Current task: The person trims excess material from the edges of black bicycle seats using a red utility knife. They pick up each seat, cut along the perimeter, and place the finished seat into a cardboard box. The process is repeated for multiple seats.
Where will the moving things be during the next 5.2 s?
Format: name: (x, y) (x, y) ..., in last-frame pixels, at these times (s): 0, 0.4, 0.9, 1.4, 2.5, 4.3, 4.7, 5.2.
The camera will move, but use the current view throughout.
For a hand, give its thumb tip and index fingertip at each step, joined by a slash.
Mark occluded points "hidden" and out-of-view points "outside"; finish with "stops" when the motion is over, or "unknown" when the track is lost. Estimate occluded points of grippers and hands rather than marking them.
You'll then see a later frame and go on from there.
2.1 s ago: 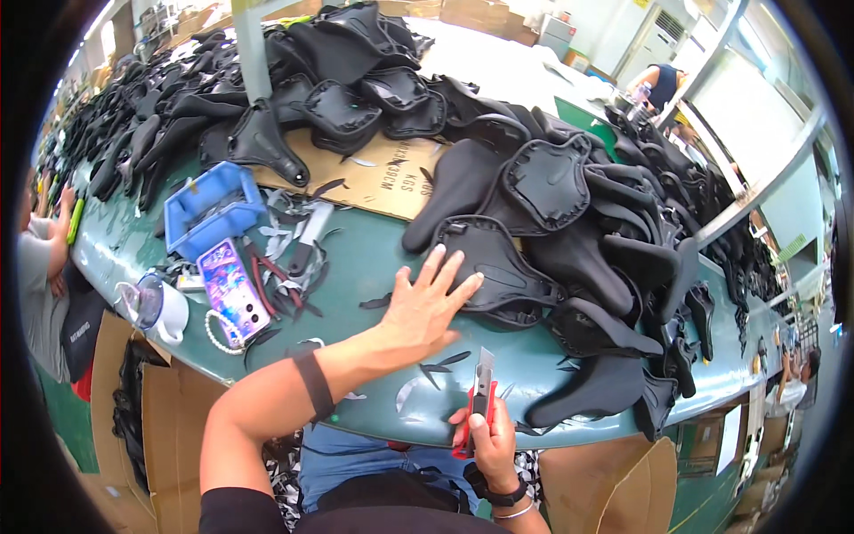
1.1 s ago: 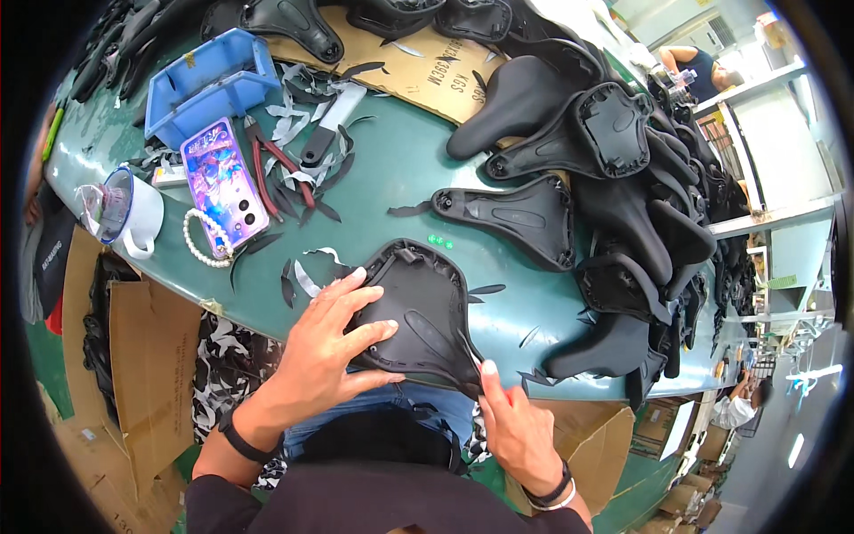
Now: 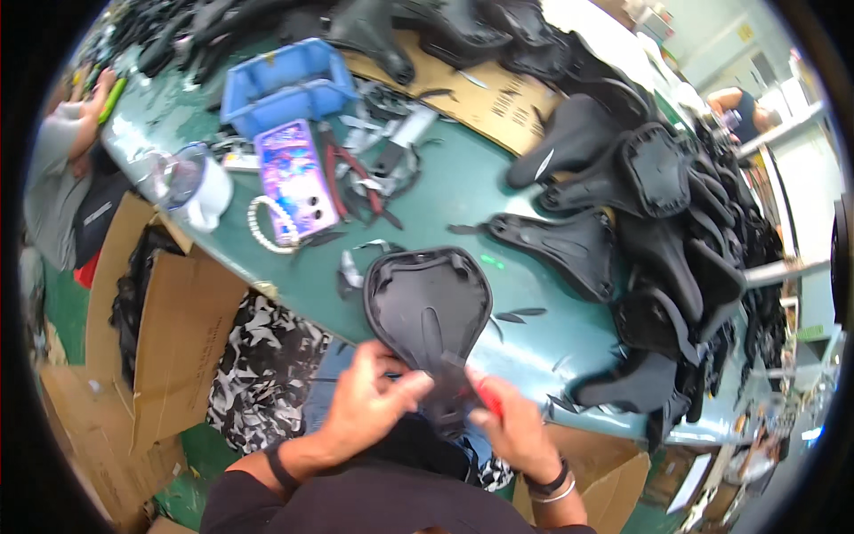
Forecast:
red utility knife: (480, 390) (510, 366) (555, 376) (528, 374) (495, 361) (503, 401) (527, 377) (547, 369)
black bicycle seat: (567, 247) (567, 247) (567, 247) (455, 351) (475, 302) (469, 299) (477, 309) (126, 336)
left hand: (414, 370)/(397, 346) (130, 340)/(154, 308) (515, 263)/(538, 216) (397, 310)/(401, 267) (419, 335)/(451, 303) (477, 381)/(471, 373) (410, 312)/(404, 294) (146, 358)/(153, 334)
right hand: (476, 412)/(484, 372) (497, 386)/(502, 357) (543, 391)/(551, 369) (515, 391)/(531, 364) (498, 391)/(498, 346) (502, 431)/(516, 392) (515, 400)/(526, 376) (546, 376)/(544, 356)

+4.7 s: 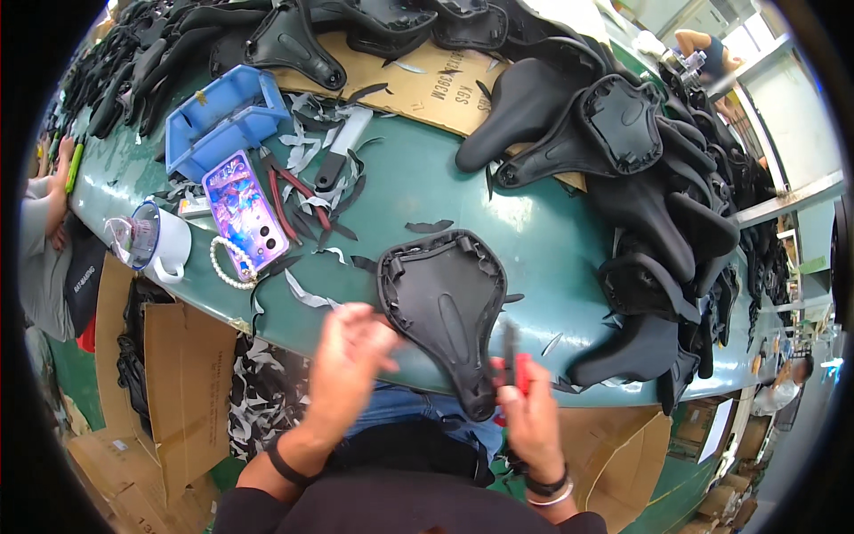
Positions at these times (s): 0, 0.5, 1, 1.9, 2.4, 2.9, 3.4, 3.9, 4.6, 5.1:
red utility knife: (514, 367) (532, 357) (528, 348) (532, 374) (502, 377) (469, 381) (472, 380) (524, 402) (481, 397) (559, 332)
black bicycle seat: (447, 307) (126, 398) hidden hidden hidden hidden hidden hidden hidden hidden
black bicycle seat: (518, 107) (518, 107) (518, 107) (518, 107) (444, 322) (447, 317) (450, 316) (448, 321) (411, 337) hidden
left hand: (374, 326)/(369, 306) (151, 413)/(153, 388) (498, 182)/(485, 144) (479, 429)/(474, 431) (409, 380)/(406, 337) (407, 374)/(398, 334) (406, 373)/(396, 334) (404, 377)/(394, 337) (400, 404)/(400, 382) (145, 378)/(152, 366)
right hand: (504, 394)/(513, 365) (531, 366)/(528, 343) (530, 355)/(523, 340) (528, 392)/(539, 363) (502, 412)/(506, 368) (484, 404)/(458, 368) (493, 407)/(472, 369) (544, 427)/(513, 393) (431, 440)/(482, 370) (535, 335)/(550, 311)

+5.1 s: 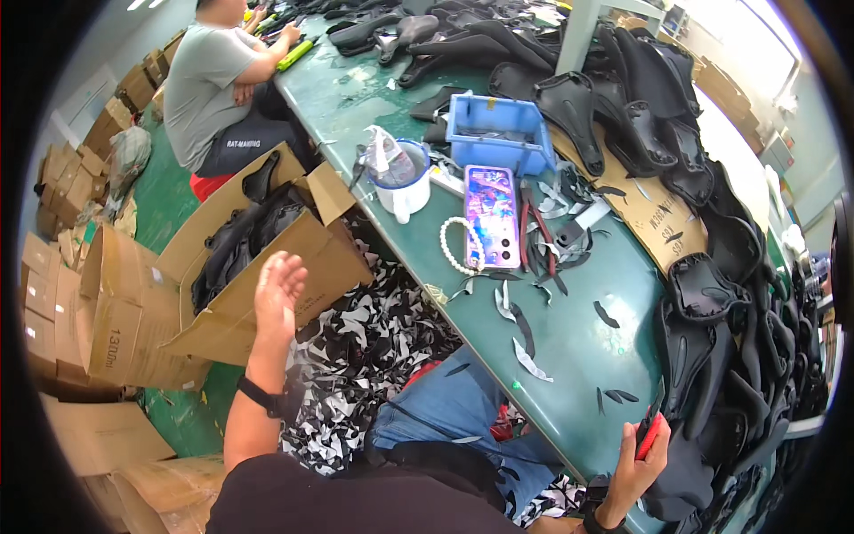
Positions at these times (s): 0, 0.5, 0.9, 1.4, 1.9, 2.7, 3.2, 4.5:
red utility knife: (650, 430) (637, 445) (636, 456) (600, 462) (576, 486) (632, 469) (610, 440) (610, 449)
black bicycle seat: (705, 287) (705, 287) (705, 307) (579, 386) (581, 387) (586, 383) (339, 293) hidden
black bicycle seat: (686, 358) (686, 358) (686, 358) (686, 358) (686, 358) (686, 358) (686, 358) (581, 393)
left hand: (280, 262)/(291, 258) (677, 350)/(696, 324) (684, 312)/(684, 288) (521, 413)/(551, 381) (528, 415)/(550, 382) (541, 394)/(540, 354) (325, 324)/(339, 321) (530, 418)/(567, 392)
right hand: (633, 425)/(653, 412) (626, 441)/(632, 429) (627, 457)/(633, 440) (586, 476)/(620, 452) (566, 512)/(592, 474) (611, 482)/(637, 456) (603, 446)/(609, 428) (593, 465)/(629, 439)

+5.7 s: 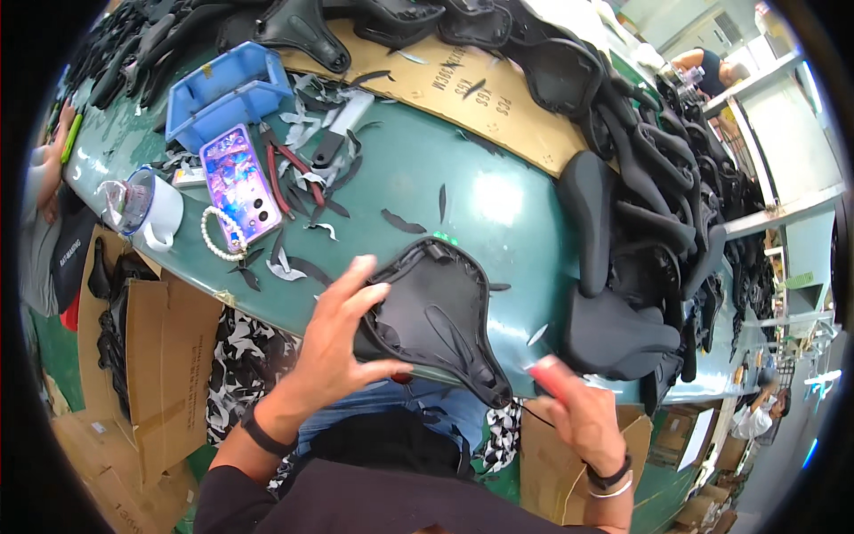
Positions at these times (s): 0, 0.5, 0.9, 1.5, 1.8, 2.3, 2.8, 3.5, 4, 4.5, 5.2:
red utility knife: (544, 378) (478, 360) (490, 359) (600, 394) (604, 390) (516, 374) (486, 368) (492, 383) (447, 387) (510, 352) (546, 362)
black bicycle seat: (434, 314) (315, 362) hidden hidden hidden hidden hidden hidden hidden hidden hidden
black bicycle seat: (618, 335) (618, 335) (618, 335) (618, 335) (605, 310) (412, 314) (408, 312) (414, 310) (397, 307) (133, 375) hidden
left hand: (400, 360)/(379, 306) (273, 399)/(273, 380) (172, 344)/(176, 336) (566, 368)/(614, 336) (597, 287)/(610, 270) (384, 321)/(391, 262) (385, 375)/(383, 320) (383, 375)/(378, 322) (386, 357)/(347, 315) (144, 383)/(149, 363) (576, 235)/(528, 188)
right hand: (542, 405)/(544, 365) (463, 385)/(465, 353) (483, 377)/(487, 348) (592, 389)/(609, 376) (600, 384)/(613, 369) (497, 395)/(515, 365) (488, 402)/(483, 358) (512, 404)/(471, 373) (452, 404)/(453, 371) (512, 361)/(510, 337) (549, 370)/(545, 345)

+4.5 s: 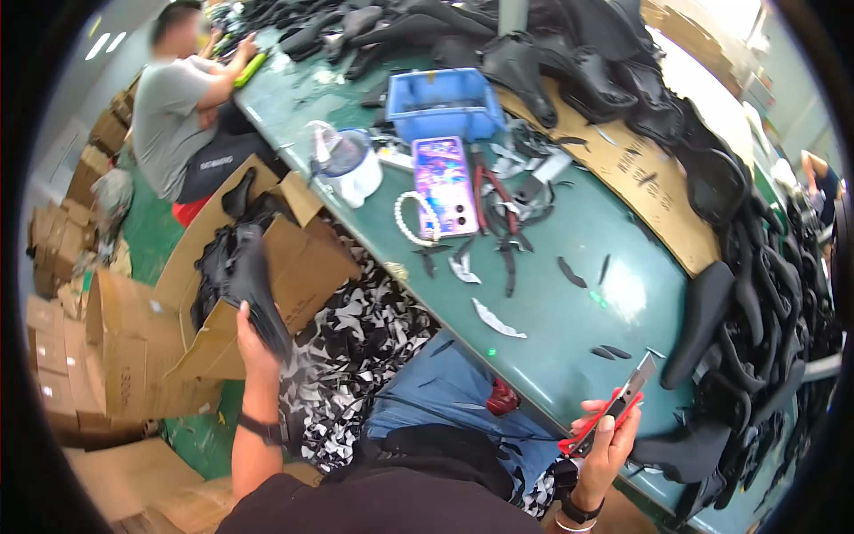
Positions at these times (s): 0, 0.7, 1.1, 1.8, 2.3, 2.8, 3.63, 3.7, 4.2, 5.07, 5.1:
red utility knife: (611, 407) (630, 431) (635, 437) (610, 418) (587, 434) (581, 414) (605, 392) (601, 393) (676, 444) (637, 443) (629, 438)
black bicycle seat: (701, 318) (701, 318) (692, 302) (578, 331) (573, 330) (576, 327) (367, 324) (305, 294) hidden hidden hidden
black bicycle seat: (685, 451) (685, 451) (685, 451) (685, 451) (685, 451) (685, 451) (685, 451) (685, 451) (685, 451) (573, 340) (564, 338)
left hand: (257, 304)/(270, 291) (691, 328)/(665, 277) (677, 343)/(658, 303) (533, 391)/(548, 362) (530, 374)/(547, 336) (520, 366)/(542, 316) (327, 358)/(334, 359) (283, 337)/(295, 339) (538, 406)/(546, 383) (558, 417)/(563, 410) (558, 418)/(559, 417)
right hand: (611, 414)/(615, 396) (631, 436)/(634, 417) (634, 442)/(642, 423) (593, 439)/(625, 409) (578, 470)/(602, 426) (578, 444)/(577, 395) (584, 410)/(591, 390) (587, 408)/(593, 390) (660, 441)/(674, 432) (619, 443)/(636, 428) (611, 441)/(630, 424)

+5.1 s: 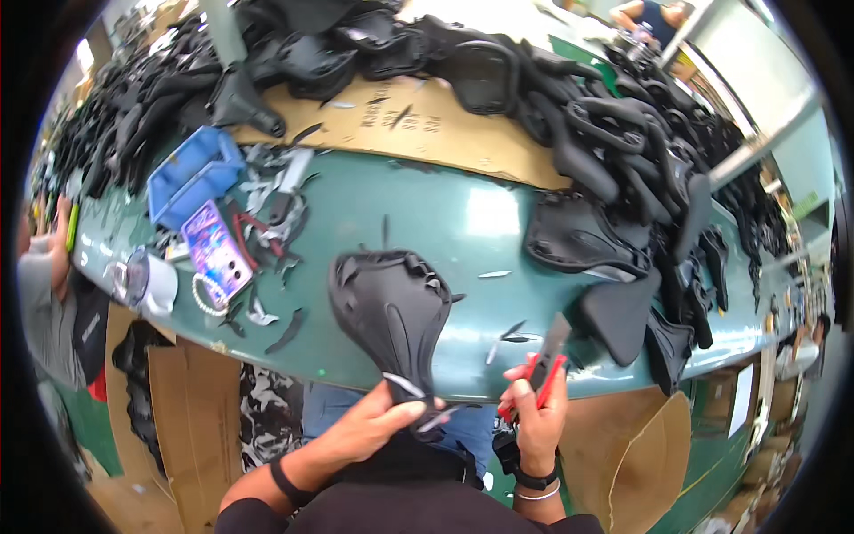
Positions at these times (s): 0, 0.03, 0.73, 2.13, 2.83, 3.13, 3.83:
red utility knife: (540, 370) (527, 371) (457, 368) (460, 382) (435, 415) (432, 331) (451, 276)
black bicycle seat: (394, 320) (387, 323) (394, 313) (357, 346) (366, 370) (372, 376) (391, 361)
left hand: (418, 402)/(432, 386) (423, 401)/(436, 393) (372, 372)/(362, 330) (342, 380)/(331, 361) (353, 410)/(330, 383) (358, 413)/(335, 384) (430, 434)/(414, 456)
right hand: (519, 382)/(530, 356) (507, 385)/(519, 357) (471, 406)/(456, 359) (449, 411)/(457, 364) (441, 441)/(449, 393) (419, 366)/(454, 311) (430, 308)/(442, 271)

